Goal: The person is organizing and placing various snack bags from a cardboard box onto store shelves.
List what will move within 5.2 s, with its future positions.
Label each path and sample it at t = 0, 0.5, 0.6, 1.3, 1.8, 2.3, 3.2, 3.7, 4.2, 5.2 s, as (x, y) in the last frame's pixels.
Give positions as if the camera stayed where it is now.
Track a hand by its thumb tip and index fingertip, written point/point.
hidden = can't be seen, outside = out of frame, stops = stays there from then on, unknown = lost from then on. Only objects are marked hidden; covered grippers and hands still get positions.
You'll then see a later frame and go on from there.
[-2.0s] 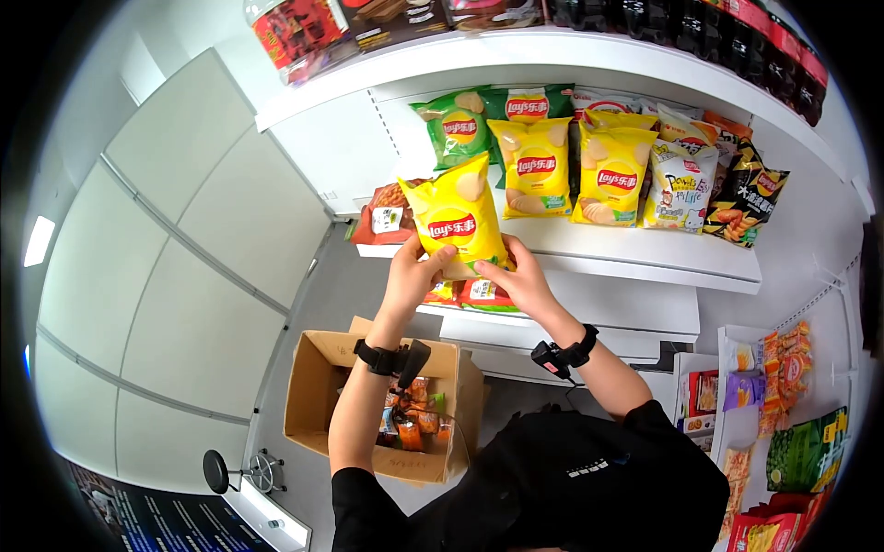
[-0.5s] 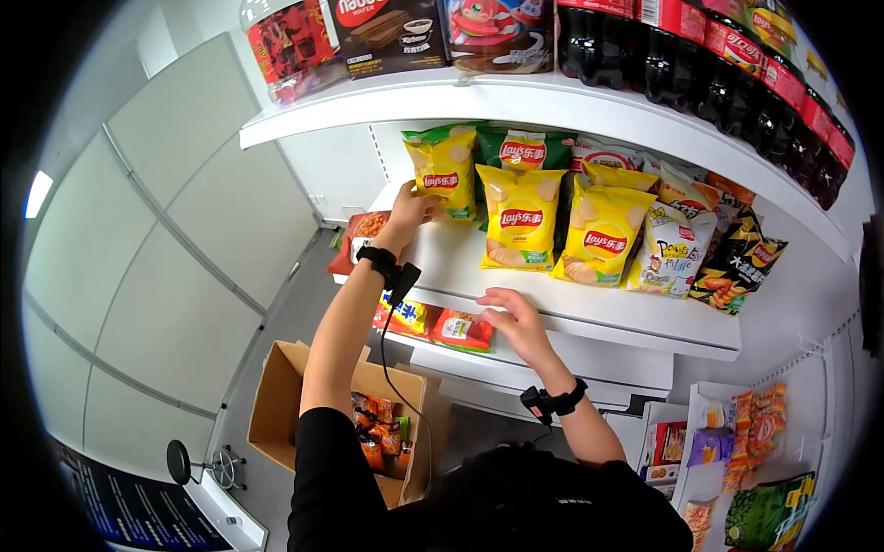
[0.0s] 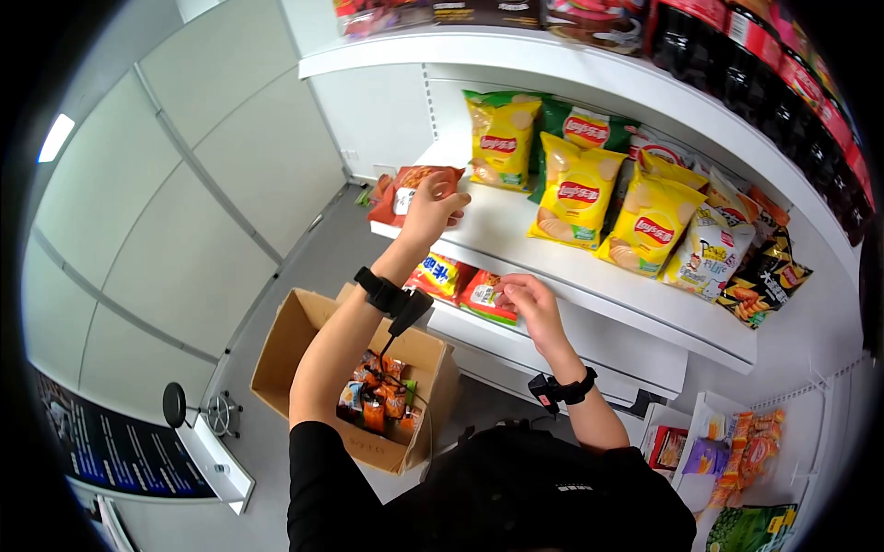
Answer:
green noodle packet: hidden hidden hidden (410, 386) (410, 386) (410, 386) (410, 386) (410, 386) (398, 399) (325, 379)
left hand: (466, 198)/(447, 178) (357, 305)/(352, 292) (343, 329)/(341, 321) (312, 418)/(320, 418) (311, 420)/(320, 419) (308, 420)/(317, 420) (306, 416)/(316, 419) (309, 421)/(320, 425) (307, 417)/(317, 419) (309, 408)/(320, 410)
right hand: (510, 288)/(502, 281) (441, 320)/(436, 318) (430, 327)/(427, 328) (422, 367)/(428, 370) (426, 369)/(431, 370) (396, 360)/(419, 363) (404, 379)/(414, 384) (409, 383)/(414, 386) (399, 391)/(402, 395) (340, 363)/(337, 365)

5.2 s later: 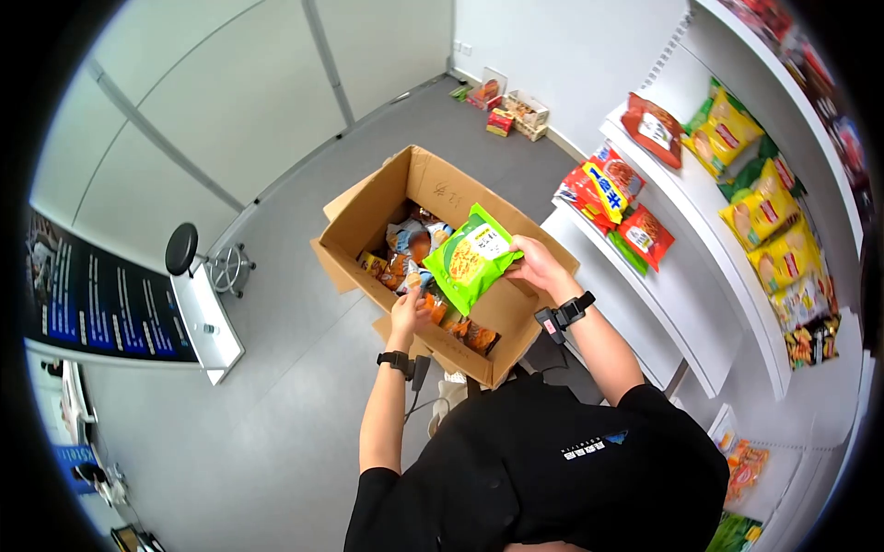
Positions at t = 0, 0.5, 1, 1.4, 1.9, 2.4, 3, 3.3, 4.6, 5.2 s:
green noodle packet: (472, 258) (516, 282) (583, 244) (667, 195) (683, 111) (669, 114) stops
left hand: (415, 287)/(420, 293) (478, 279)/(490, 274) (545, 245)/(552, 240) (641, 207)/(635, 201) (669, 106)/(661, 110) (657, 106)/(643, 113) (644, 108)/(626, 115) (604, 128)/(585, 135) (382, 287)/(387, 292) (377, 286)/(386, 290)
right hand: (511, 246)/(500, 247) (562, 260)/(547, 256) (604, 275)/(584, 268) (680, 235)/(665, 224) (717, 261)/(703, 258) (713, 268)/(701, 267) (702, 267)/(690, 266) (672, 262)/(660, 263) (557, 286)/(548, 289) (519, 264)/(522, 275)

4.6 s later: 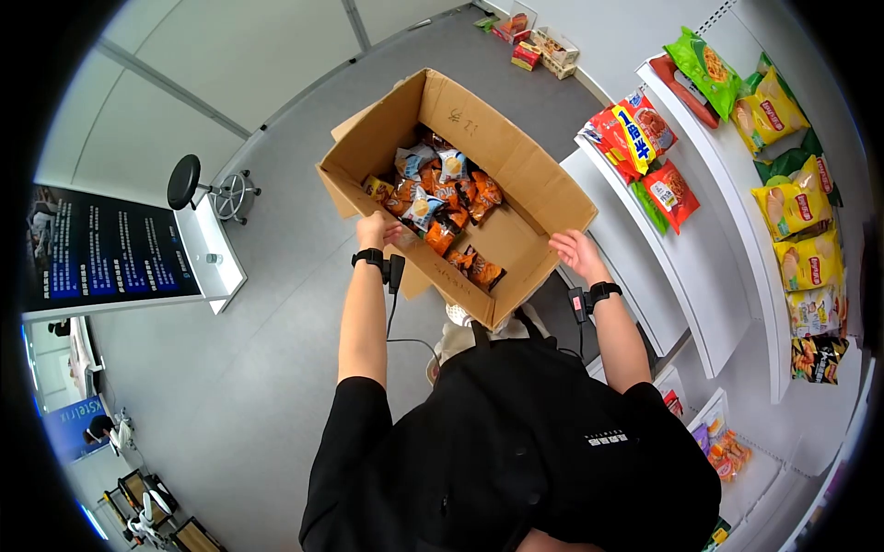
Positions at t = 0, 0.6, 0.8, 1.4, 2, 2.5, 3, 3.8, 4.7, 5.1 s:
yellow snack box: (377, 189) (377, 189) (377, 189) (377, 189) (372, 192) (389, 183) (439, 164) (557, 220) (593, 311) (567, 385)
left hand: (383, 213)/(389, 219) (377, 212)/(387, 216) (371, 208)/(385, 213) (366, 205)/(384, 214) (365, 207)/(385, 218) (366, 207)/(384, 219) (368, 208)/(386, 215) (379, 211)/(392, 217) (532, 263)/(534, 251) (565, 385)/(580, 357)
right hand: (570, 230)/(561, 231) (533, 201)/(535, 213) (506, 181)/(511, 194) (407, 170)/(415, 179) (383, 193)/(378, 176) (398, 185)/(401, 169) (442, 168)/(453, 161) (579, 227)/(578, 215) (621, 329)/(611, 305) (590, 405)/(588, 379)

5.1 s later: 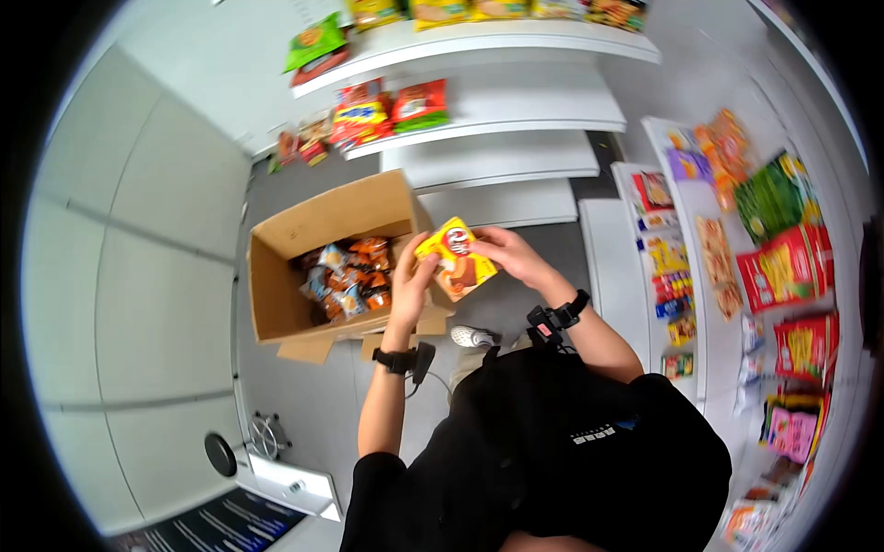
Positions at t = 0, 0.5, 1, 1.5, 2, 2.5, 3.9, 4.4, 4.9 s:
yellow snack box: (456, 258) (519, 279) (551, 329) (629, 364) (675, 355) hidden hidden hidden hidden
left hand: (433, 256)/(427, 234) (488, 264)/(490, 251) (530, 308)/(534, 292) (563, 314)/(560, 301) (568, 319)/(555, 310) (556, 328)/(543, 324) (326, 322)/(331, 318) (294, 312)/(299, 316) (285, 319)/(293, 321)
right hand: (473, 244)/(467, 237) (546, 301)/(540, 285) (564, 354)/(556, 345) (625, 382)/(618, 381) (672, 363)/(664, 364) (671, 350)/(664, 349) (509, 239)/(500, 241) (391, 183)/(391, 194) (341, 220)/(352, 230)

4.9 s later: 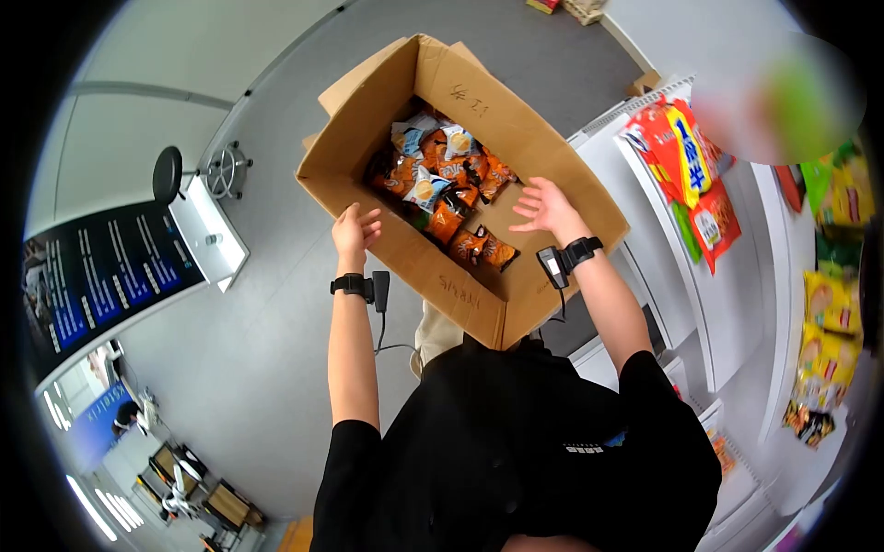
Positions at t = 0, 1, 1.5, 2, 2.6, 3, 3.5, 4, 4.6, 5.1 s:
green noodle packet: hidden (425, 175) (456, 200) (450, 218) (420, 306) (438, 387) (549, 373) (669, 377) (674, 341) (706, 342)
left hand: (355, 204)/(361, 205) (356, 198)/(362, 208) (359, 200)/(365, 205) (361, 202)/(371, 206) (402, 208)/(410, 199) (441, 289)/(466, 271) (518, 296)/(531, 275) (624, 342)/(628, 322) (625, 335)/(622, 309) (627, 325)/(624, 300)
right hand: (531, 180)/(523, 190) (470, 208)/(469, 208) (466, 211)/(468, 214) (482, 212)/(486, 223) (526, 260)/(517, 258) (558, 310)/(546, 302) (547, 354)/(552, 319) (638, 364)/(639, 337) (659, 343)/(651, 327) (695, 357)/(690, 333)

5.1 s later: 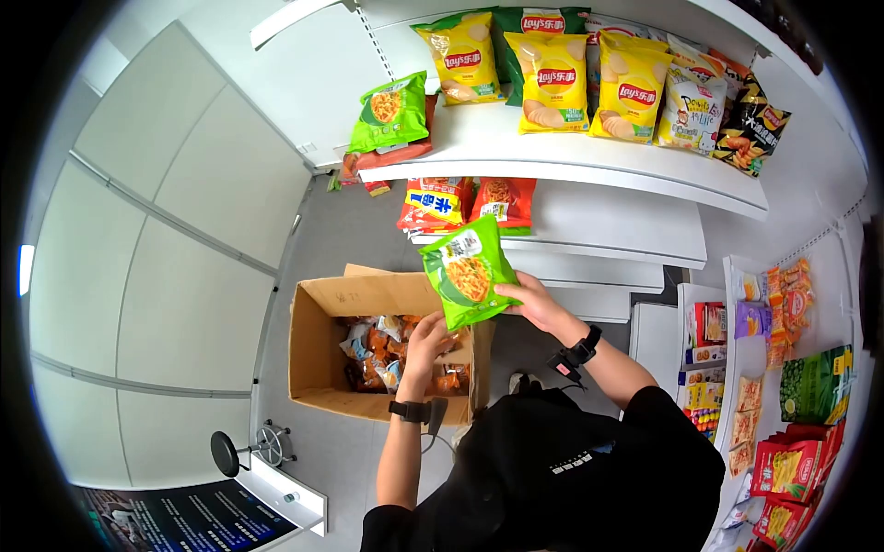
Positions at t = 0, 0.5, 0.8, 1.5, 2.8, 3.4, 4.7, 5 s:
green noodle packet: (470, 272) (475, 127) stops
orange and black snack packet: hidden hidden hidden hidden (384, 383) (384, 383) (401, 369) (392, 357)
left hand: (443, 323)/(445, 314) (428, 326)/(429, 317) (426, 328)/(426, 318) (404, 338)/(406, 330) (340, 396)/(346, 394) stops
right hand: (499, 284)/(489, 278) (508, 140)/(502, 142) (496, 134)/(495, 135) (506, 159)/(530, 141) (458, 334)/(468, 333) (394, 302)/(405, 308) (408, 366)/(414, 371) (401, 349)/(406, 357)

